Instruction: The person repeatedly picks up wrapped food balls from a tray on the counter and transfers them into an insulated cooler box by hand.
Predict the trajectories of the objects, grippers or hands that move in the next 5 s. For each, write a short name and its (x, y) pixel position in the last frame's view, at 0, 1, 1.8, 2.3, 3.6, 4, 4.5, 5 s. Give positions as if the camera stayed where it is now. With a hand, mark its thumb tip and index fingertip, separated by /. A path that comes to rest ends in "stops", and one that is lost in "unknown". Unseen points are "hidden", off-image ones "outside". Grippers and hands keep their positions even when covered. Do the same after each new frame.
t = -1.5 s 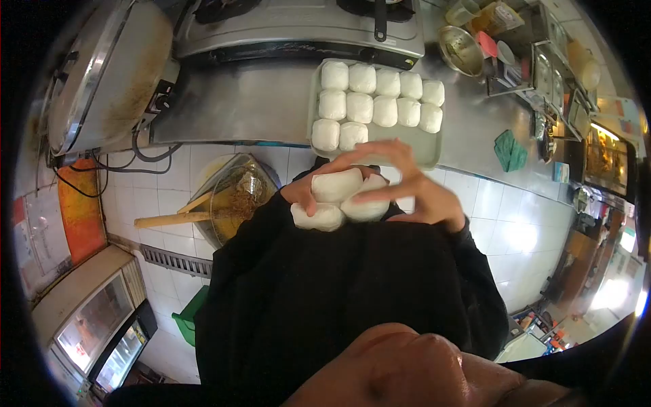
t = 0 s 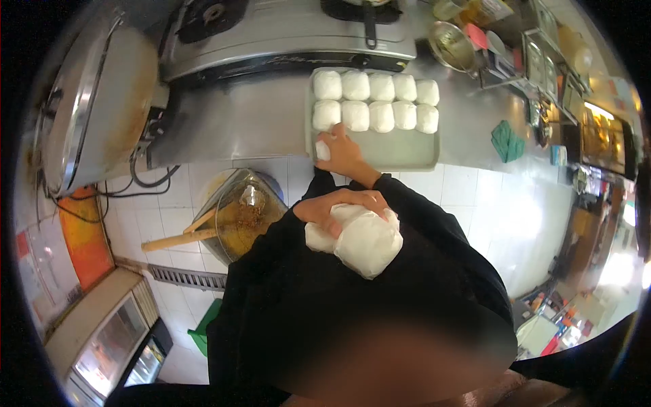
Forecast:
white wrapped food ball: (346, 213) hidden hidden hidden (534, 352) stops
white wrapped food ball: (319, 237) (503, 332) (528, 344) (537, 342) (534, 353) stops
white wrapped food ball: (390, 219) hidden hidden (530, 352) hidden (529, 357) stops
white wrapped food ball: (367, 243) (497, 345) (522, 353) (532, 349) (532, 357) (534, 356) (519, 341) (516, 336)
white wrapped food ball: (323, 150) (493, 309) (472, 355) (520, 340) (511, 338) stops
left hand: (333, 237)/(384, 222) (503, 338)/(491, 347) (528, 349)/(517, 355) (536, 345)/(530, 350) (535, 354)/(530, 354) stops
right hand: (322, 163)/(319, 138) (499, 314)/(498, 308) (477, 360)/(477, 356) (523, 340)/(520, 342) (530, 359)/(536, 355) (532, 359)/(535, 353) (517, 339)/(521, 339) (517, 335)/(517, 336)

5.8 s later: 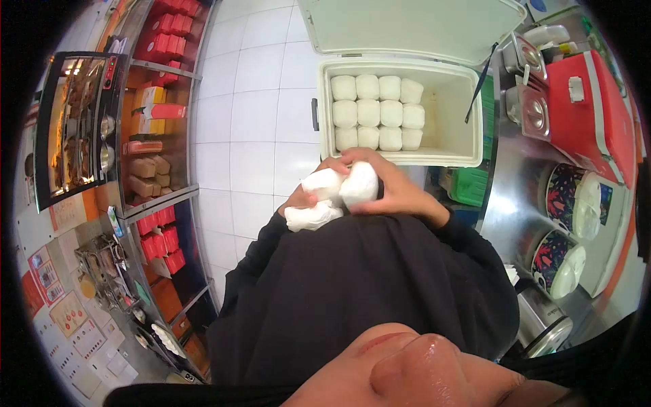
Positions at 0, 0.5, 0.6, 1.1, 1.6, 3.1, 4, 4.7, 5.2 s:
white wrapped food ball: (321, 184) (304, 190) (299, 190) (297, 166) (285, 148) (388, 141) hidden hidden hidden
white wrapped food ball: (312, 216) (294, 218) (291, 217) (288, 188) (375, 129) (365, 140) hidden hidden hidden
white wrapped food ball: (359, 185) (347, 135) (344, 140) (345, 140) (345, 140) (345, 140) hidden hidden hidden
left hand: (310, 197)/(347, 169) (282, 198)/(312, 185) (277, 197)/(306, 183) (311, 179)/(310, 161) (260, 130)/(283, 124) (298, 208)/(298, 206) (252, 307)/(253, 307) (243, 326)/(250, 325) (183, 356)/(185, 353)
right hand: (357, 203)/(346, 160) (342, 139)/(354, 124) (344, 145)/(351, 126) (297, 214)/(279, 168) (364, 136)/(378, 119) (387, 137)/(394, 123) (270, 211)/(273, 210) (172, 341)/(169, 340) (165, 335)/(159, 332)

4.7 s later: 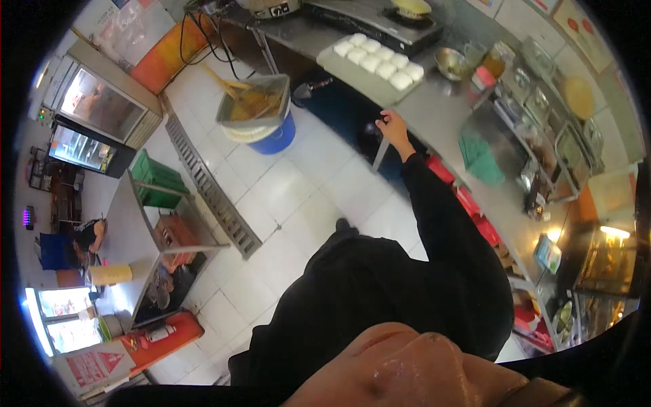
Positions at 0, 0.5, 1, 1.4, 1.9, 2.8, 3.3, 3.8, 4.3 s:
white wrapped food ball: (401, 80) (393, 69) (339, 28) (332, 15) outside outside outside outside hidden
white wrapped food ball: (386, 70) (386, 70) (383, 68) (332, 27) (318, 21) hidden hidden hidden hidden
white wrapped food ball: (370, 63) (370, 63) (370, 63) (370, 63) (369, 60) (306, 14) (306, 18) (304, 15) (314, 25)
white wrapped food ball: (357, 55) (357, 55) (357, 55) (357, 55) (357, 55) (355, 55) (326, 17) (323, 10) (331, 25)
white wrapped food ball: (343, 48) (343, 48) (343, 48) (343, 48) (343, 48) (343, 48) (343, 48) (339, 44) (360, 53)
left hand: (305, 285)/(300, 286) (326, 83)/(327, 86) (339, 36)/(355, 41) (328, 29)/(348, 40) (309, 7)/(329, 21) outside/(324, 14) (297, 1)/(338, 13) outside/(333, 12) (315, 7)/(347, 30)
right hand: (377, 122)/(382, 113) (389, 84)/(402, 72) (378, 71)/(388, 59) (330, 29)/(332, 13) (359, 59)/(372, 51) (345, 56)/(360, 47) (321, 25)/(324, 7) (332, 47)/(347, 39) (375, 46)/(370, 49)

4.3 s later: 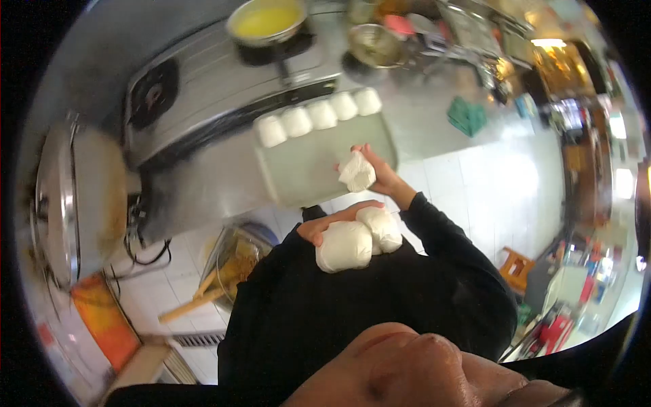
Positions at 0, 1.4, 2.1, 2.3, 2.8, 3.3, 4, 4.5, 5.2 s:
white wrapped food ball: (344, 246) (554, 306) (566, 301) (567, 300) (567, 299) (566, 300) (568, 302) (564, 300) (563, 288)
white wrapped food ball: (380, 229) (554, 314) (565, 306) (566, 303) (566, 302) (569, 304) (558, 273) stops
white wrapped food ball: (356, 171) (535, 309) (545, 295) stops
left hand: (321, 238)/(388, 204) (564, 301)/(550, 315) (572, 298)/(563, 303) (573, 296)/(566, 300) (572, 296)/(566, 298) (572, 297)/(565, 299) (573, 302)/(565, 301) (569, 296)/(563, 300) (571, 297)/(562, 302)
right hand: (364, 147)/(350, 150) (542, 312)/(542, 309) (547, 296)/(549, 299) (544, 296)/(546, 298) (550, 294)/(553, 295) (570, 306)/(571, 300) (558, 273)/(559, 275) (571, 293)/(573, 286) (566, 290)/(565, 285)

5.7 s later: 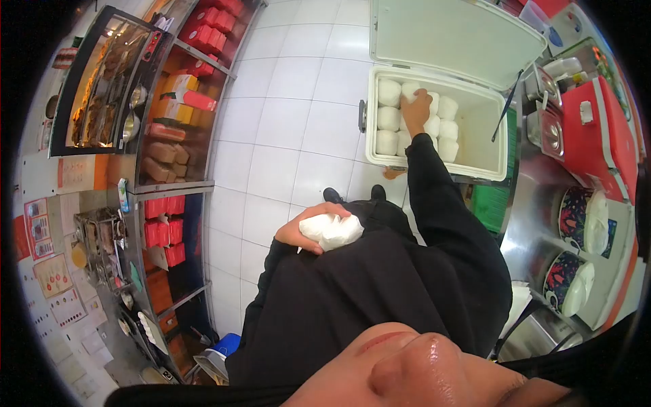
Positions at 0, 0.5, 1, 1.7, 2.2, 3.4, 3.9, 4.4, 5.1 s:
white wrapped food ball: (318, 227) (341, 170) (333, 176) (374, 148) (457, 106) (450, 108) hidden hidden hidden
white wrapped food ball: (344, 232) (365, 149) (439, 96) (430, 100) (430, 100) (430, 100) hidden hidden hidden
left hand: (317, 255)/(346, 211) (358, 161)/(354, 136) (343, 167)/(340, 150) (364, 130)/(366, 122) (338, 153)/(348, 149) (311, 205)/(310, 204) (314, 303)/(313, 307) (259, 331)/(262, 330) (190, 343)/(195, 339)
right hand: (402, 95)/(416, 93) (356, 159)/(357, 133) (430, 95)/(448, 94) (371, 167)/(370, 127) (449, 107)/(466, 99) (468, 101)/(478, 95) (239, 238)/(237, 231) (269, 256)/(274, 250) (148, 324)/(144, 321)

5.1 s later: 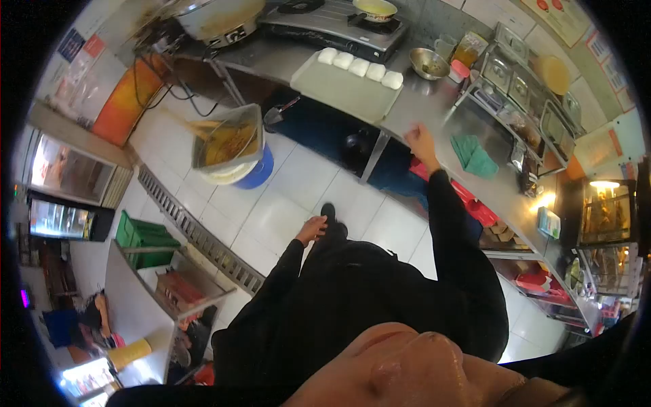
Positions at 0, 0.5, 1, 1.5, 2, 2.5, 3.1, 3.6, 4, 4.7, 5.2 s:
white wrapped food ball: (393, 79) (385, 66) (328, 43) (307, 24) (296, 23) (298, 14) (294, 14) hidden hidden hidden hidden
white wrapped food ball: (375, 72) (375, 72) (373, 70) (295, 52) (293, 61) (290, 49) (287, 49) (284, 51) (293, 53) (308, 70) (392, 158)
white wrapped food ball: (358, 66) (358, 66) (358, 66) (358, 66) (354, 63) (311, 43) (309, 42) hidden hidden hidden hidden
white wrapped food ball: (343, 60) (343, 60) (343, 60) (343, 60) (343, 60) (343, 60) (321, 28) (305, 45) (314, 49) (332, 71) (404, 193)
white wrapped food ball: (328, 56) (328, 56) (328, 56) (328, 56) (328, 56) (328, 56) (328, 56) (328, 56) (325, 53) (350, 44) (408, 208)
left hand: (327, 218)/(327, 219) (341, 66)/(352, 79) (327, 51)/(344, 56) (307, 41)/(329, 50) (285, 43)/(322, 44) (282, 36)/(325, 38) (283, 33)/(320, 38) (292, 31)/(323, 45) (302, 41)/(322, 43) (312, 62)/(332, 60) (428, 156)/(416, 204)
right hand: (403, 136)/(411, 125) (385, 84)/(393, 69) (368, 73)/(377, 59) (315, 39)/(306, 24) (346, 66)/(359, 57) (328, 37)/(330, 29) (314, 28)/(313, 22) (318, 38)/(328, 38) (320, 56)/(327, 44) (357, 40)/(351, 34) (423, 208)/(417, 192)

